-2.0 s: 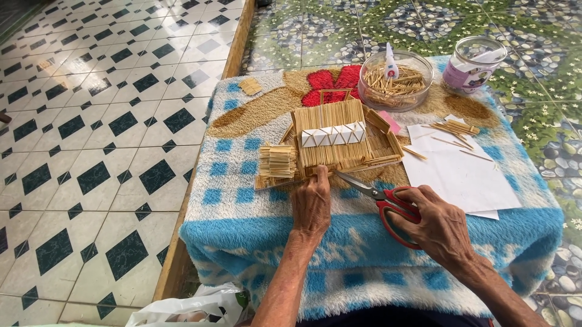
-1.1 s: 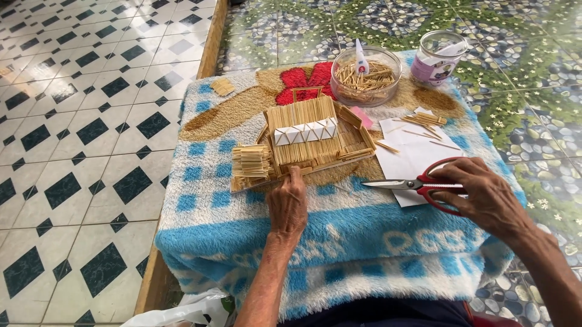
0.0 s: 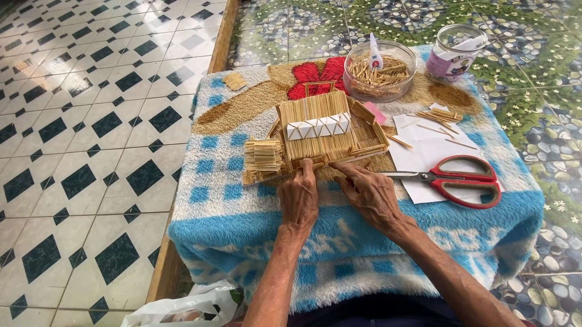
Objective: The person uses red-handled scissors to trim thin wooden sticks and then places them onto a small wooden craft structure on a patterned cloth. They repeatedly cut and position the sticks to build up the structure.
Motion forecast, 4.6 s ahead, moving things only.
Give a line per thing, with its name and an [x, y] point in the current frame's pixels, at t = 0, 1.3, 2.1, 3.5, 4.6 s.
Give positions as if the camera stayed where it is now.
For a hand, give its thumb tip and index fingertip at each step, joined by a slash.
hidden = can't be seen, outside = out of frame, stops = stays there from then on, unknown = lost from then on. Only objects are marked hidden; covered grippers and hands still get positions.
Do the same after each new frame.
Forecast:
thin wooden stick piece: [314, 164] [314, 164] [304, 169] [276, 179] [271, 173]
left hand: [308, 178]/[309, 162] [310, 176]/[313, 165] [299, 187]/[289, 169] [242, 184]/[236, 180] [243, 141]/[242, 136]
right hand: [341, 180]/[332, 164] [327, 177]/[318, 159] [325, 178]/[317, 162] [296, 179]/[295, 172] [278, 167]/[279, 165]

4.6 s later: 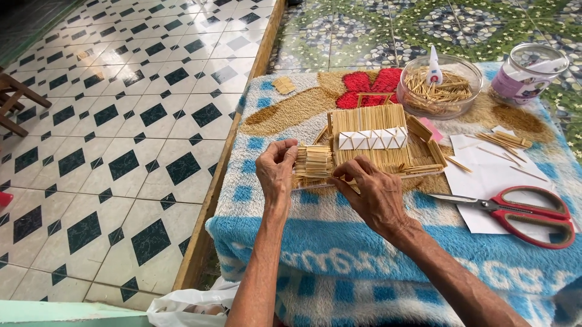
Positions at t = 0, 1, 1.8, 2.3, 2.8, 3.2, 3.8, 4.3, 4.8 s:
thin wooden stick piece: [326, 183] [329, 184] [327, 184] [326, 184] [325, 184] [324, 185] [343, 183] [351, 181] [352, 182]
left hand: [297, 146]/[295, 141] [295, 143]/[293, 138] [294, 141]/[293, 136] [292, 141]/[291, 136] [292, 141]/[292, 136] [289, 129]/[294, 133] [270, 138]/[267, 136] [349, 206]/[346, 188] [346, 199]/[335, 180]
right hand: [333, 177]/[336, 175] [334, 169]/[336, 169] [334, 167]/[335, 168] [331, 167]/[332, 167] [330, 167]/[331, 168] [330, 169]/[331, 167] [349, 171]/[349, 171] [362, 198]/[359, 181] [363, 199]/[358, 180]

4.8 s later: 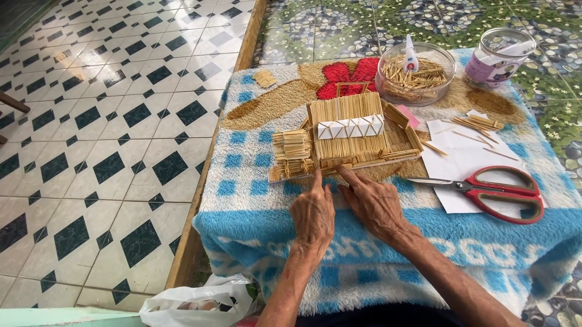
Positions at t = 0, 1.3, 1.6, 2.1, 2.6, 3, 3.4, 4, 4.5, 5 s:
left hand: [328, 187]/[316, 169] [296, 187]/[272, 179] [302, 187]/[251, 152] [296, 185]/[257, 149] [292, 183]/[257, 149] [292, 183]/[258, 149] [292, 182]/[260, 149] stops
right hand: [342, 186]/[337, 167] [342, 187]/[335, 169] [335, 187]/[326, 171] [327, 185]/[316, 170] [325, 184]/[318, 174] [324, 184]/[318, 174] [327, 184]/[319, 177] [329, 184]/[316, 173] [328, 184]/[316, 174] [336, 181]/[333, 175]

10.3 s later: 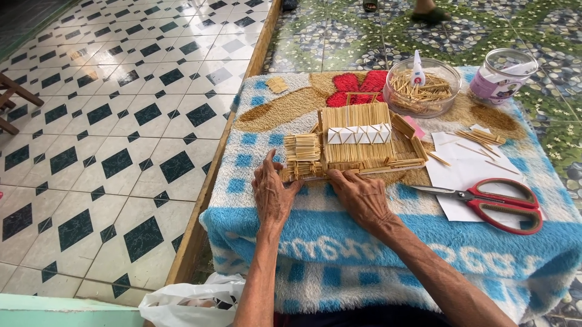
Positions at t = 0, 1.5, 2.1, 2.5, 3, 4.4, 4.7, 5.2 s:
right hand: [335, 180]/[334, 180] [335, 173]/[329, 165] [336, 173]/[331, 167] [334, 174]/[331, 170] [333, 175]/[330, 174] [329, 178]/[331, 178] stops

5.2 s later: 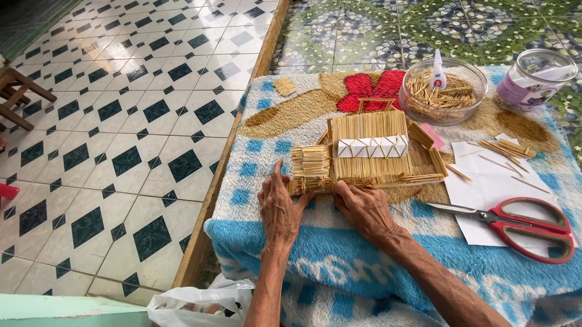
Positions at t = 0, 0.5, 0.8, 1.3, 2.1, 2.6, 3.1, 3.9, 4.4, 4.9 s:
right hand: [336, 197]/[341, 197] [337, 199]/[343, 198] [338, 201]/[343, 199] [338, 203]/[343, 199] [361, 197]/[359, 190] [357, 196]/[357, 193] [357, 195]/[358, 195] [358, 196]/[361, 195] [388, 196]/[388, 194] [375, 196]/[371, 193]

